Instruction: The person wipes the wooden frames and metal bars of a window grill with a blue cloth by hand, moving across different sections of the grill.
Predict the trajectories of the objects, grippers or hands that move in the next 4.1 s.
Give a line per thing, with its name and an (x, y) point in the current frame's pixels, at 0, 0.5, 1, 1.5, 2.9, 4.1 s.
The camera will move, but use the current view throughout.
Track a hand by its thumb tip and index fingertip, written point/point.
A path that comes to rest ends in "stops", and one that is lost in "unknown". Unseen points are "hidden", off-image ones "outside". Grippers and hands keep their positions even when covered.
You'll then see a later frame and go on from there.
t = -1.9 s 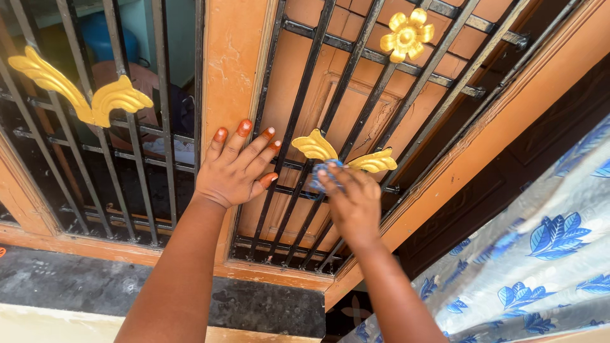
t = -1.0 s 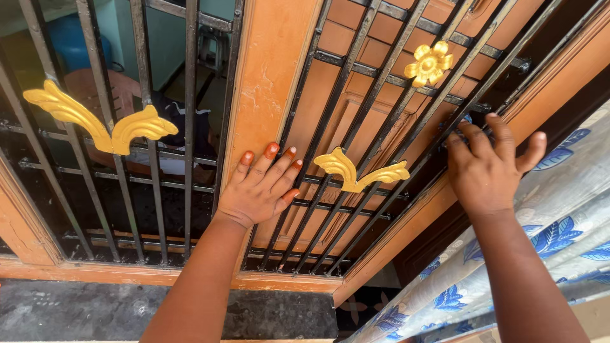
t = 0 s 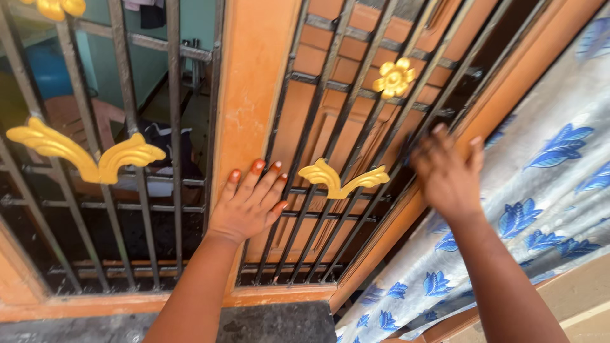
blue checked cloth: (409, 152) (401, 179) (388, 152) (397, 133) (378, 169) (367, 137)
left hand: (283, 201)/(281, 172) (283, 207)/(279, 182) (305, 129)/(309, 86) stops
right hand: (428, 165)/(418, 153) (411, 197)/(402, 181) (379, 174)/(384, 155) (389, 139)/(393, 131) (386, 168)/(378, 168) (364, 148)/(369, 129)

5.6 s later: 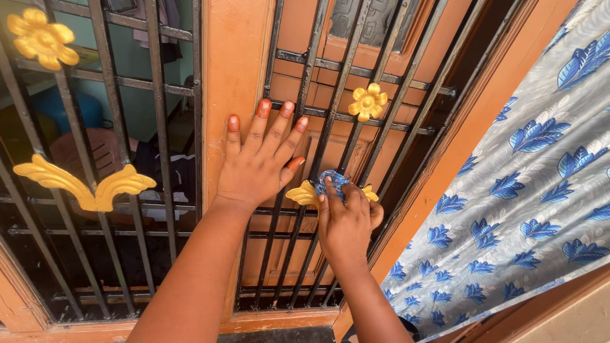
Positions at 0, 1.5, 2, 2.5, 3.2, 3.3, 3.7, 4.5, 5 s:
blue checked cloth: (332, 184) (341, 189) (341, 173) (333, 124) (321, 116) (319, 123) (302, 162) (313, 104) (281, 174)
left hand: (302, 158)/(305, 118) (302, 158)/(305, 118) (300, 158)/(304, 119) (287, 154)/(299, 117) (280, 154)/(290, 118) (281, 154)/(290, 119) (277, 155)/(288, 119) (272, 170)/(270, 121) (272, 175)/(265, 123)
right hand: (323, 198)/(329, 183) (341, 205)/(337, 189) (331, 183)/(334, 167) (326, 146)/(324, 106) (316, 129)/(320, 110) (308, 135)/(317, 112) (303, 168)/(307, 159) (315, 125)/(326, 98) (273, 203)/(276, 172)

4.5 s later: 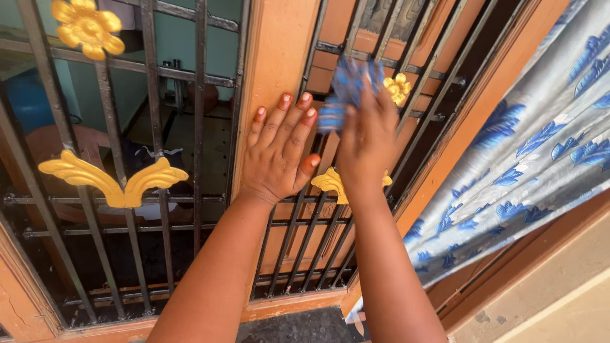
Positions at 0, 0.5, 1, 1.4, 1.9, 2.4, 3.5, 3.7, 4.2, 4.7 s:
blue checked cloth: (351, 91) (310, 161) (317, 103) (319, 178) (316, 176) (312, 154) (317, 68) (324, 82) (319, 82) (352, 95)
right hand: (352, 110)/(365, 84) (303, 189)/(305, 159) (302, 133)/(312, 100) (293, 218)/(291, 194) (302, 197)/(301, 182) (322, 176)/(321, 167) (313, 106)/(314, 90) (326, 138)/(315, 99) (320, 112)/(313, 85) (352, 110)/(358, 82)

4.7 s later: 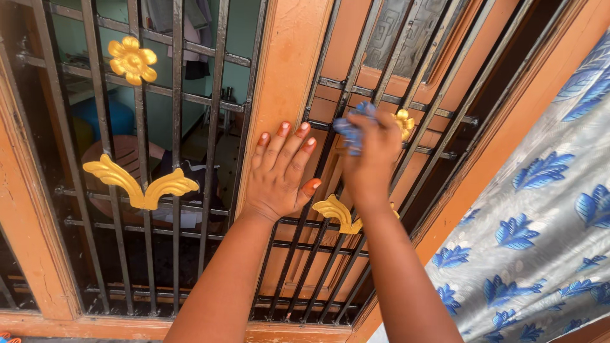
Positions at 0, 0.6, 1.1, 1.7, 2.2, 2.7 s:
blue checked cloth: (354, 127) (351, 107) (354, 115) (364, 116) (346, 162) (391, 130)
right hand: (353, 140)/(359, 116) (350, 124)/(351, 109) (349, 137)/(354, 118) (353, 143)/(355, 115) (350, 185)/(350, 167) (365, 161)/(370, 135)

